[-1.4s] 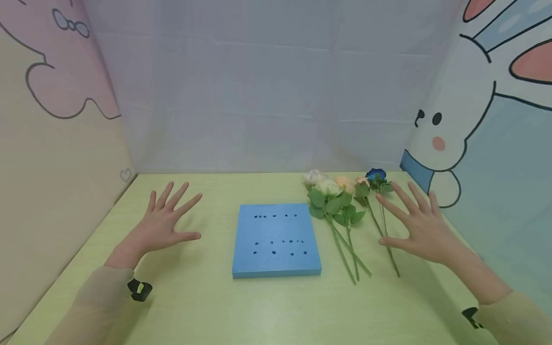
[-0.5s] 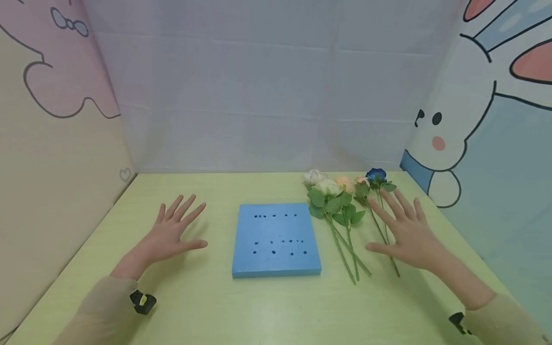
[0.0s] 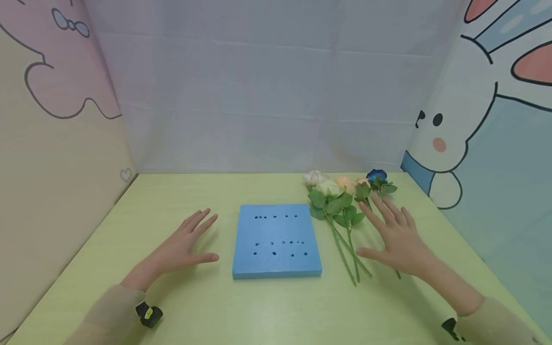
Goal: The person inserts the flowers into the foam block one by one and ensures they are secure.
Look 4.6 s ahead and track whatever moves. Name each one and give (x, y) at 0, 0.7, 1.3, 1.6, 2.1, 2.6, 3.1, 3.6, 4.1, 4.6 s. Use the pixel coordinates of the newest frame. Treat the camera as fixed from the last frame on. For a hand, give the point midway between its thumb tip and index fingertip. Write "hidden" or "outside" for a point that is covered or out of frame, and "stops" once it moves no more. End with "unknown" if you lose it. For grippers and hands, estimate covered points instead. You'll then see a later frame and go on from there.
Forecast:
cream-yellow rose: (329, 216) (329, 216) (329, 216) (329, 216) (329, 216) (329, 216) (327, 214) (323, 204) (327, 174) (317, 160)
left hand: (217, 236) (228, 248) (237, 251) stops
right hand: (357, 227) (344, 234) (341, 237) (339, 240) (337, 248) (335, 248) (332, 244) (329, 234) (324, 207) (307, 195)

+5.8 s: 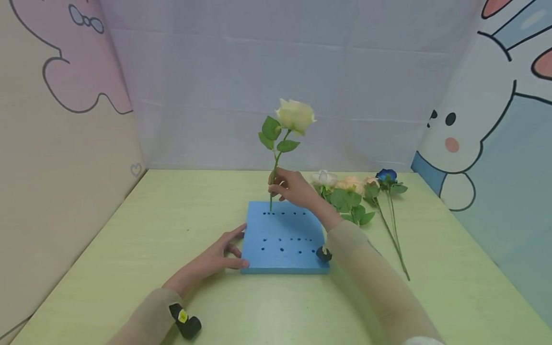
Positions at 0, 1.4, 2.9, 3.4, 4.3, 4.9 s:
cream-yellow rose: (279, 155) (277, 160) (268, 162) stops

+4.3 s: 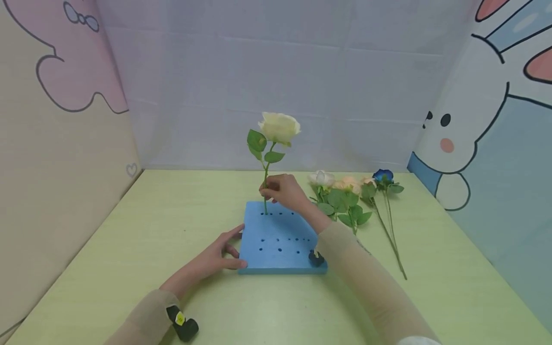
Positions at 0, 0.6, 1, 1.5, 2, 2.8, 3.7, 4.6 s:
right hand: (259, 193) (259, 194) (259, 195) (258, 191) (270, 176) (317, 191) (337, 219) (337, 230)

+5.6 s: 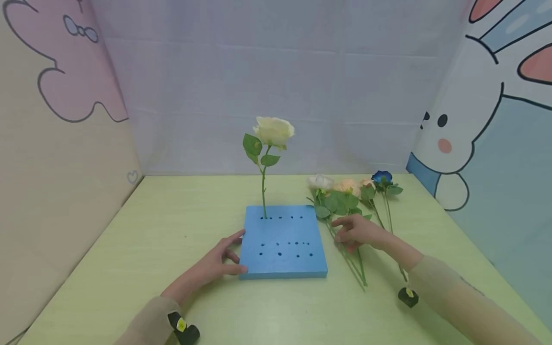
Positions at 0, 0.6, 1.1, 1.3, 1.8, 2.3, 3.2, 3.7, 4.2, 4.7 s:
pale pink rose: (328, 215) (329, 208) (327, 197) (328, 194) (328, 188) (320, 175) (308, 158) (312, 148) (318, 147) (317, 149)
right hand: (333, 231) (333, 223) (331, 214) (331, 211) (330, 205) (323, 194) (308, 180) stops

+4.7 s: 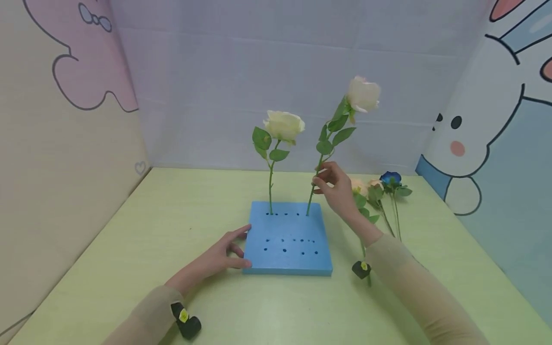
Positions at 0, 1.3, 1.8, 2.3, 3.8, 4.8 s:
pale pink rose: (327, 146) (317, 150) (320, 151) (317, 148) (318, 149) (313, 149)
right hand: (314, 174) (307, 191) (308, 192) (308, 190) (308, 197) (304, 192)

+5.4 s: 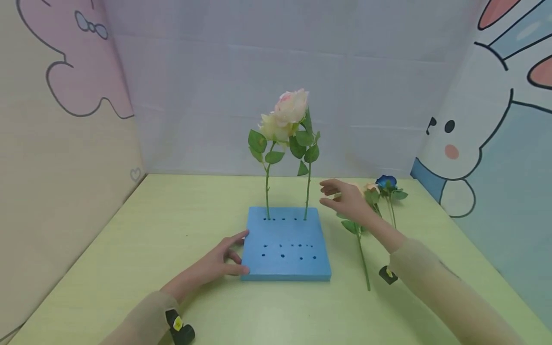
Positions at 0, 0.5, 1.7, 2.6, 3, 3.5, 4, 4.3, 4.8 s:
peach rose: (357, 228) (357, 228) (357, 228) (352, 227) (350, 225) (350, 222) (348, 220) (347, 218) (349, 201)
right hand: (319, 193) (345, 204) (357, 237) (351, 240) (351, 238) (354, 236) (351, 233) (353, 229) (351, 216)

